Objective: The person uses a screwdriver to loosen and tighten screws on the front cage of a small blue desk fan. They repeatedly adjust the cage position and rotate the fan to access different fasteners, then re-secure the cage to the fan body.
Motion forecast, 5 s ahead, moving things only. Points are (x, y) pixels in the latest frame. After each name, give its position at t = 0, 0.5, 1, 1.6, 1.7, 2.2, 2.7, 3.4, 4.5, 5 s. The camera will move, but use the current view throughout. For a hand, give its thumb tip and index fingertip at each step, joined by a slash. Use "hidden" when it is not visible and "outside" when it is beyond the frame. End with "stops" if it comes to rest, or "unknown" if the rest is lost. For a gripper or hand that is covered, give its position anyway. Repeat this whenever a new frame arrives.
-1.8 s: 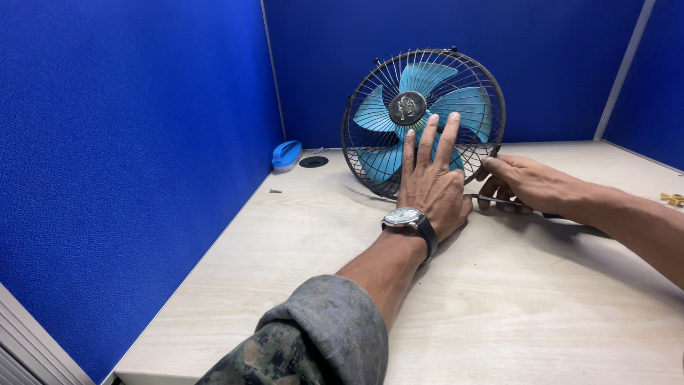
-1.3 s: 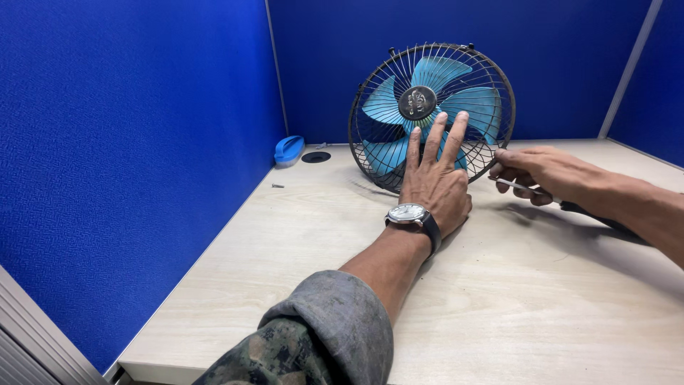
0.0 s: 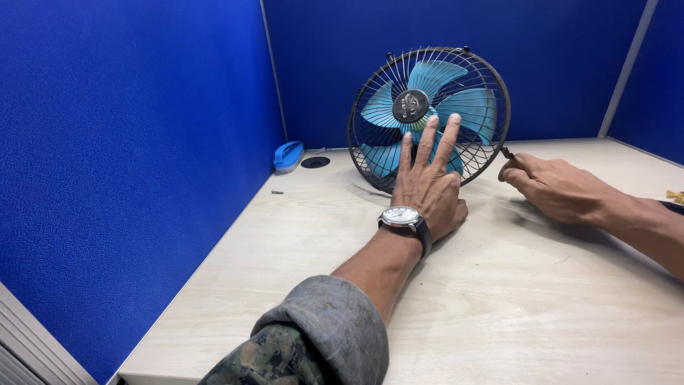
small desk fan with blue blades and black wire cage: (429, 121) (428, 120) (424, 122) (422, 124) (423, 123) (442, 122) (448, 126) (448, 127) (442, 127) (441, 128)
black-handled screwdriver: (558, 197) (661, 218) stops
left hand: (455, 204)/(445, 203) (451, 199)/(440, 205) (441, 208)/(428, 204) (440, 211)/(424, 208) (439, 211)/(425, 206) (405, 207)/(410, 196) (400, 205)/(399, 196) (403, 210)/(399, 186) (430, 203)/(429, 211) (447, 216)/(424, 217)
right hand: (512, 173)/(509, 181) (536, 140)/(517, 148) (512, 119)/(491, 133) (505, 129)/(496, 129) (505, 131)/(499, 128) (497, 170)/(491, 174) (499, 188)/(491, 186) (495, 190)/(488, 186) (483, 190)/(476, 191) (534, 107)/(517, 122)

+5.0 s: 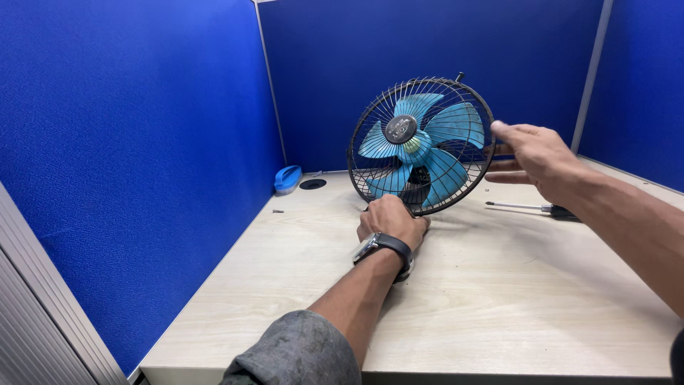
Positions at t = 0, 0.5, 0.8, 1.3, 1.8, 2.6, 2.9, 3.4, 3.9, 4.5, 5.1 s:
left hand: (429, 223)/(410, 224) (407, 215)/(399, 213) (425, 197)/(422, 207) (432, 200)/(436, 199) (422, 205)/(424, 204) (409, 213)/(397, 208) (404, 212)/(381, 208) (403, 213)/(380, 209) (401, 212)/(376, 205) (386, 206)/(345, 202) (387, 209)/(343, 202)
right hand: (498, 127)/(488, 140) (500, 148)/(500, 151) (501, 157)/(497, 161) (471, 178)/(469, 181) (466, 187)/(473, 179) (488, 175)/(480, 179) (487, 185)/(478, 186) (485, 187)/(478, 188) (483, 188)/(475, 191) (456, 213)/(472, 206) (434, 226)/(470, 205)

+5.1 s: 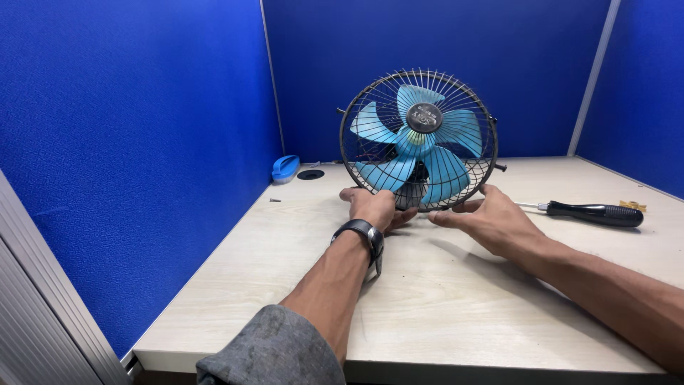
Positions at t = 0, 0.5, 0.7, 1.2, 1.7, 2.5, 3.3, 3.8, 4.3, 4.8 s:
small desk fan with blue blades and black wire cage: (419, 141) (405, 135) (404, 134) (388, 139) (389, 140) (399, 134) stops
left hand: (387, 201)/(342, 193) (389, 197)/(365, 196) (397, 196)/(372, 196) (396, 203)/(404, 193) (398, 201)/(404, 196) (395, 184)/(400, 182) (400, 193)/(406, 184) (398, 196)/(394, 189) (392, 190)/(379, 183) (392, 192)/(368, 187)
right hand: (433, 220)/(469, 200) (436, 197)/(473, 161) (438, 191)/(474, 157) (440, 186)/(449, 177) (442, 183)/(457, 163) (441, 187)/(455, 169) (441, 191)/(455, 194) (440, 192)/(461, 197) (451, 189)/(455, 198) (453, 186)/(452, 206)

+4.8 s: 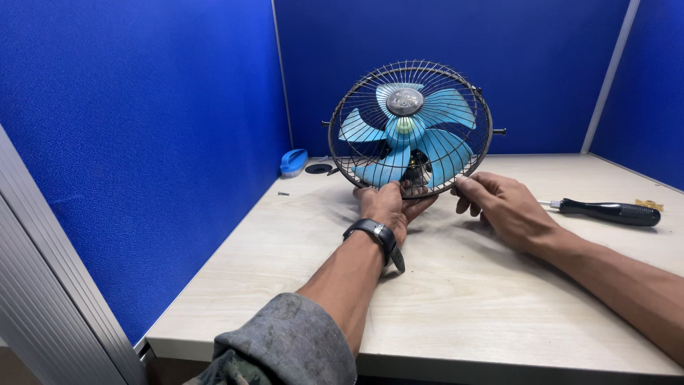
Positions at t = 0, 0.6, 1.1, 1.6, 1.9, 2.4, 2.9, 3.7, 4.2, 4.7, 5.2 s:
small desk fan with blue blades and black wire cage: (410, 130) (419, 133) (420, 135) (422, 132) (428, 133) (428, 133) (423, 135) (424, 142) stops
left hand: (400, 189)/(376, 184) (396, 191)/(411, 190) (423, 205)/(380, 181) (413, 197)/(364, 176) (410, 198)/(359, 173) (408, 196)/(360, 171) (397, 197)/(363, 168) (364, 190)/(352, 157) (357, 191)/(342, 162) (350, 186)/(345, 178) (351, 184)/(340, 162)
right hand: (463, 184)/(461, 204) (467, 191)/(460, 202) (461, 193)/(459, 211) (468, 192)/(459, 200) (452, 210)/(461, 215) (452, 213)/(452, 216) (526, 160)/(514, 166) (504, 175)/(492, 168) (509, 163)/(496, 161) (497, 171)/(485, 176) (488, 180)/(480, 190)

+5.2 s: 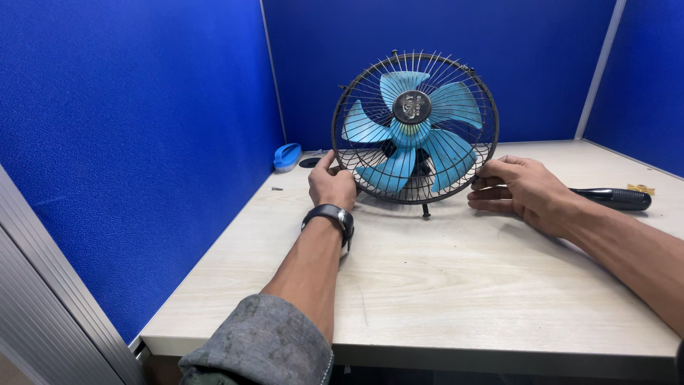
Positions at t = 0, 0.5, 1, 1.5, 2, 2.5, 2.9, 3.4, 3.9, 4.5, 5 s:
left hand: (344, 174)/(333, 152) (343, 171)/(331, 153) (335, 171)/(327, 158) (389, 186)/(393, 185) (429, 203)/(344, 178) (429, 206)/(342, 173) (427, 204)/(340, 158) (420, 202)/(338, 156) (422, 203)/(339, 156) (419, 205)/(337, 156) (414, 207)/(335, 156)
right hand: (483, 165)/(474, 176) (499, 137)/(484, 147) (498, 146)/(486, 151) (500, 157)/(485, 159) (498, 167)/(486, 172) (493, 170)/(482, 175) (490, 171)/(481, 173) (475, 183)/(476, 184) (453, 203)/(464, 204) (445, 209)/(456, 206) (435, 209)/(459, 210)

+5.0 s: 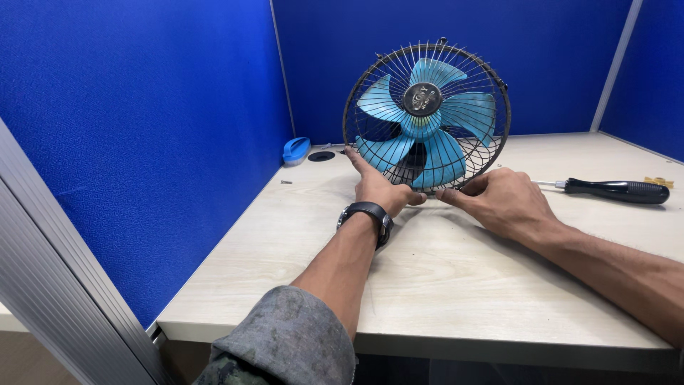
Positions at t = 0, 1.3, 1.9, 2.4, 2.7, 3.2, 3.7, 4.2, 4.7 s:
left hand: (422, 198)/(343, 148) (438, 183)/(345, 149) (439, 183)/(346, 151) (436, 181)/(342, 151) (433, 186)/(343, 145) (431, 186)/(341, 147) (431, 188)/(342, 143) (429, 190)/(342, 142) (421, 191)/(338, 142)
right hand: (443, 200)/(467, 201) (448, 179)/(455, 197) (450, 178)/(462, 197) (458, 179)/(458, 193) (460, 202)/(465, 188) (463, 197)/(467, 188) (485, 178)/(477, 180) (513, 133)/(490, 142) (507, 138)/(496, 140)

